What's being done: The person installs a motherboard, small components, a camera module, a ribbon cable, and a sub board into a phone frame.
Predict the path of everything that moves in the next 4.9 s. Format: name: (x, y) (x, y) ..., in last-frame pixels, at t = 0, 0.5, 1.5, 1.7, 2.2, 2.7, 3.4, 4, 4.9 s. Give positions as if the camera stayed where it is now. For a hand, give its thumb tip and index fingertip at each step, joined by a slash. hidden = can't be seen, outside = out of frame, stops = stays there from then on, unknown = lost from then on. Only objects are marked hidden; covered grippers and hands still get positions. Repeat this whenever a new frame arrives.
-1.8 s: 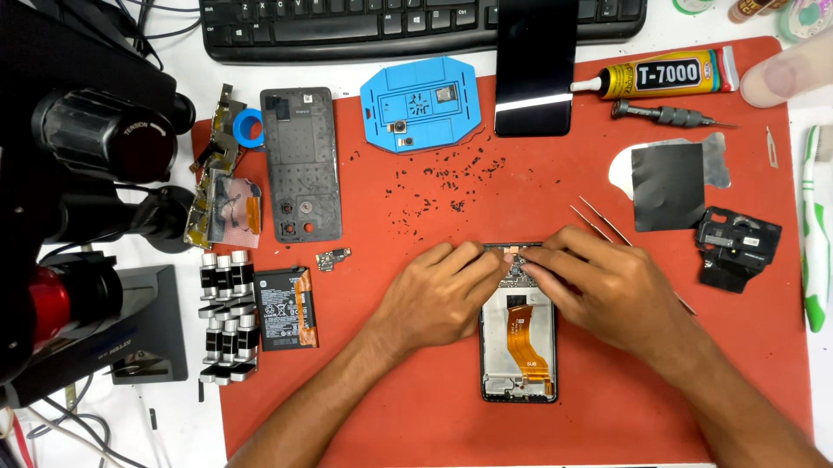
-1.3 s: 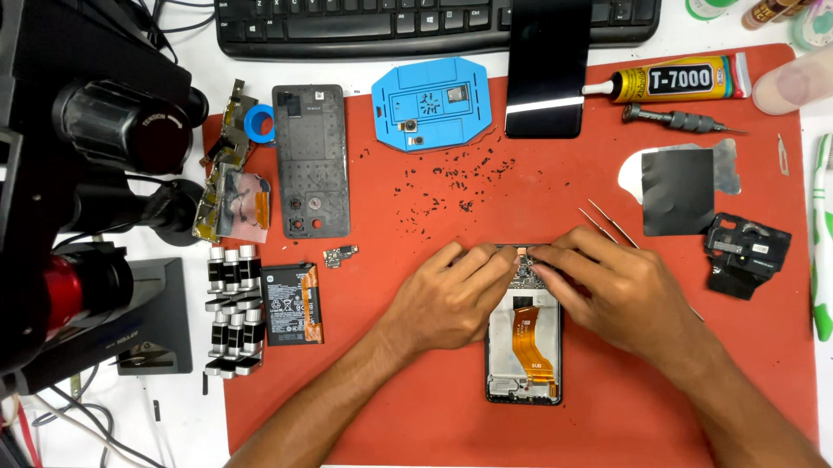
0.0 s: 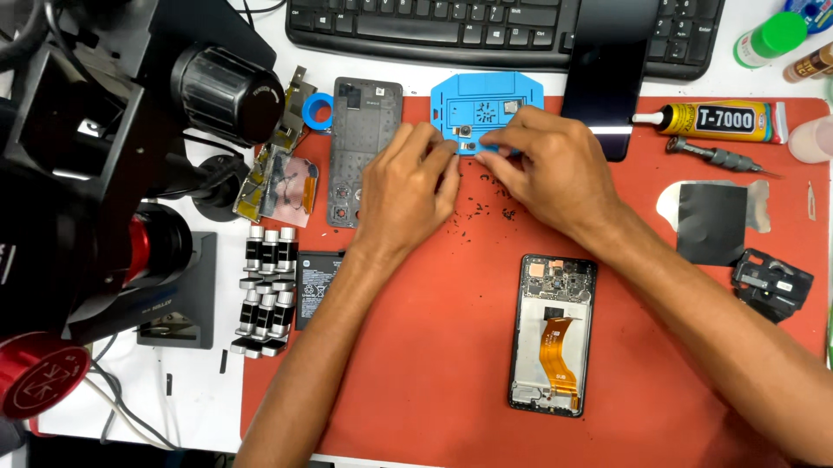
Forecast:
tiny black phone component: (469, 147) (464, 149) (537, 290) stops
left hand: (452, 160)/(452, 150) (458, 153)/(460, 146) (529, 298)/(532, 288) (528, 302)/(532, 286) (514, 298)/(525, 294) (500, 296)/(531, 297) (506, 310)/(524, 303) (500, 307)/(520, 312) (485, 304)/(499, 306)
right hand: (487, 151)/(487, 142) (480, 150)/(477, 141) (549, 293)/(543, 289) (547, 294)/(541, 289) (546, 294)/(540, 290) (546, 295)/(540, 291) (545, 295)/(540, 290) (543, 294)/(538, 289) (557, 300)/(538, 295)

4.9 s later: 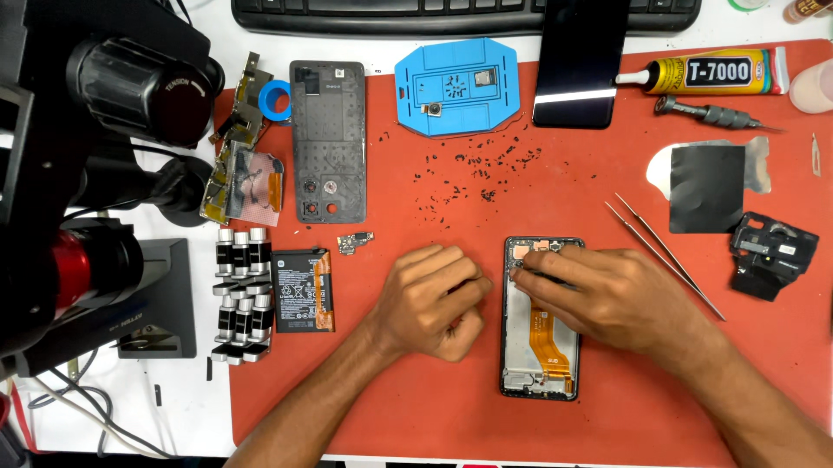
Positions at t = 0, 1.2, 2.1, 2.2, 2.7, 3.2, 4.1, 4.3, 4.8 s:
left hand: (463, 293)/(477, 293) (471, 296)/(467, 305) (472, 301)/(462, 307) (474, 302)/(463, 306) (472, 301)/(466, 303) (483, 301)/(498, 290) (474, 303)/(467, 305) stops
right hand: (541, 281)/(521, 278) (523, 291)/(525, 271) (542, 289)/(524, 278) (542, 288)/(524, 278) (523, 293)/(521, 279) (541, 274)/(544, 265) (527, 304)/(523, 274) (525, 306)/(523, 276) (529, 291)/(526, 277)

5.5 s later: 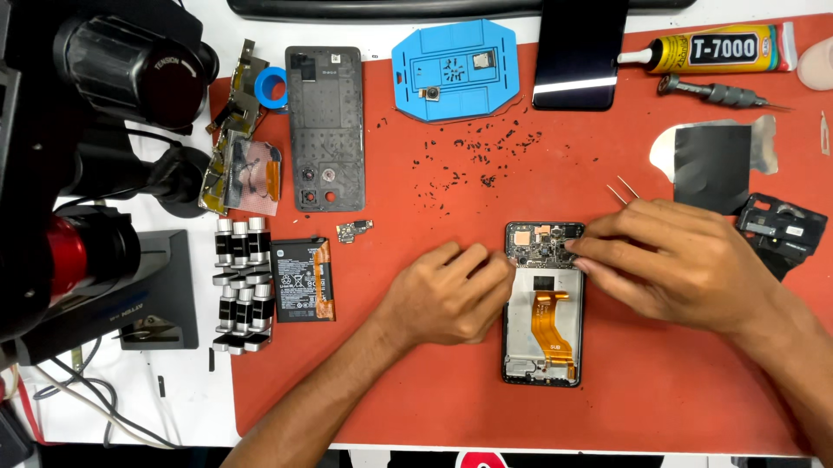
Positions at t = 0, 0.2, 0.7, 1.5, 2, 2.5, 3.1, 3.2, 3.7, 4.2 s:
square camera module with round lens: (431, 92) (431, 92) (431, 92) (431, 92) (431, 92) (432, 89) (480, 166) (499, 188) (519, 236) (524, 235)
left hand: (497, 280)/(501, 269) (505, 290)/(504, 269) (509, 286)/(513, 265) (507, 273)/(512, 260) (425, 132)/(426, 114) (418, 96)/(428, 89) (470, 173)/(475, 153) (489, 195)/(496, 172) (500, 239)/(510, 226) (492, 240)/(508, 239)
right hand: (577, 258)/(580, 248) (584, 266)/(586, 256) (578, 272)/(582, 263) (561, 248)/(564, 241) (476, 124)/(474, 118) (447, 95)/(444, 83) (495, 165)/(492, 152) (512, 187)/(510, 179) (534, 241)/(530, 232) (538, 238)/(533, 230)

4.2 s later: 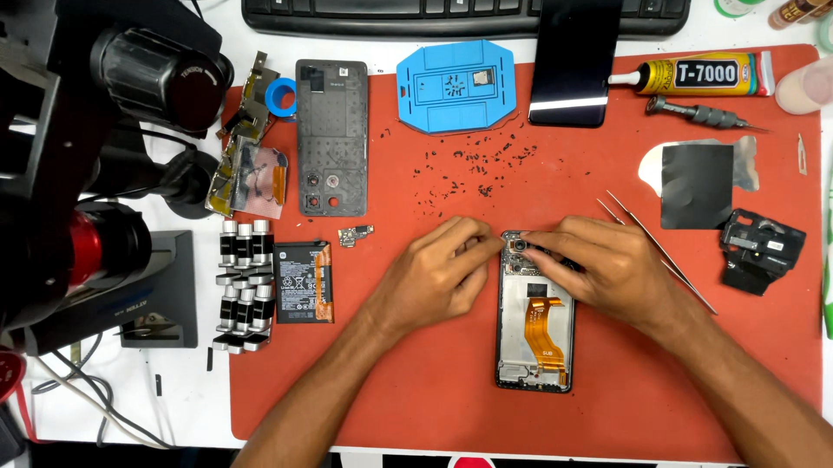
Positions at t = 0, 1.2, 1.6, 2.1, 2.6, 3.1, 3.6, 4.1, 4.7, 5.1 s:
left hand: (486, 249)/(501, 248) (490, 259)/(504, 259) (472, 247)/(503, 247) (464, 251)/(484, 248) (481, 256)/(487, 257) (478, 274)/(495, 256) (492, 270)/(499, 253) (470, 280)/(489, 257) (463, 276)/(470, 278) (467, 276)/(472, 278)
right hand: (530, 248)/(526, 240) (529, 250)/(529, 246) (528, 249)/(526, 243) (524, 262)/(518, 251) (508, 284)/(515, 248) (520, 264)/(518, 248) (526, 257)/(517, 246) (520, 264)/(515, 244) (521, 270)/(516, 253) (514, 271)/(517, 255)

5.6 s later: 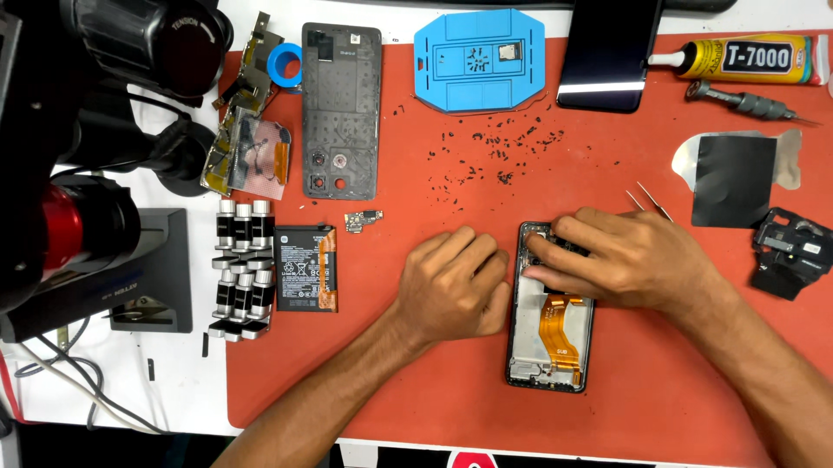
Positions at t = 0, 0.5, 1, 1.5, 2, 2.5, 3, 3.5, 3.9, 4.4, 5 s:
left hand: (485, 268)/(490, 272) (497, 274)/(522, 247) (502, 271)/(526, 244) (502, 277)/(525, 261) (558, 271)/(545, 260) (551, 272)/(556, 263) (560, 285)/(554, 277) (564, 283)/(559, 276) (563, 281)/(556, 268) (561, 281)/(551, 272) (571, 299)/(552, 272)
right hand: (528, 263)/(542, 242) (552, 247)/(562, 238) (545, 264)/(559, 242) (587, 258)/(594, 248) (577, 305)/(582, 274) (572, 279)/(576, 262) (576, 278)/(574, 264) (574, 278)/(573, 270) (576, 279)/(570, 272) (579, 274)/(569, 266) (580, 275)/(570, 264)

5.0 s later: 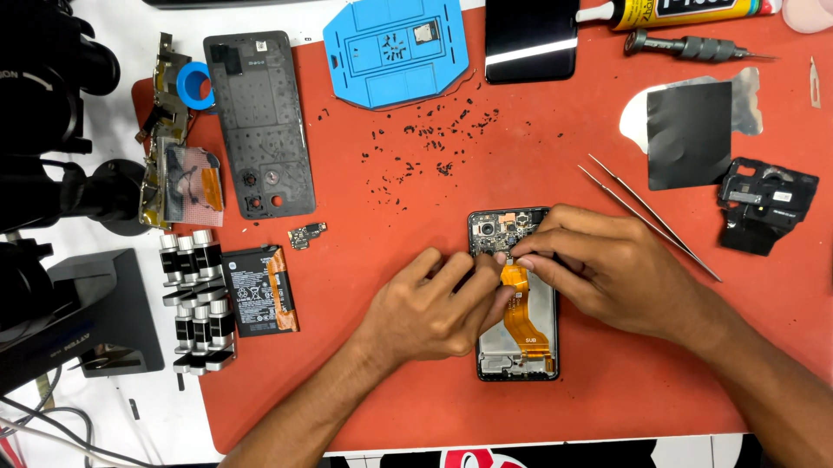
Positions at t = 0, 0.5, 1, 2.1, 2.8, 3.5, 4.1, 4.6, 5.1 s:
left hand: (518, 290)/(497, 263) (515, 290)/(497, 262) (514, 291)/(498, 262) (512, 296)/(495, 272) (504, 289)/(505, 259) (500, 292)/(505, 266) (502, 288)/(511, 261) (507, 286)/(520, 253) (517, 293)/(510, 269)
right hand: (528, 262)/(517, 252) (524, 263)/(518, 253) (524, 264)/(518, 253) (538, 256)/(527, 240) (546, 275)/(548, 272) (540, 305)/(550, 301) (626, 217)/(585, 229) (550, 264)/(540, 250) (543, 275)/(536, 258)

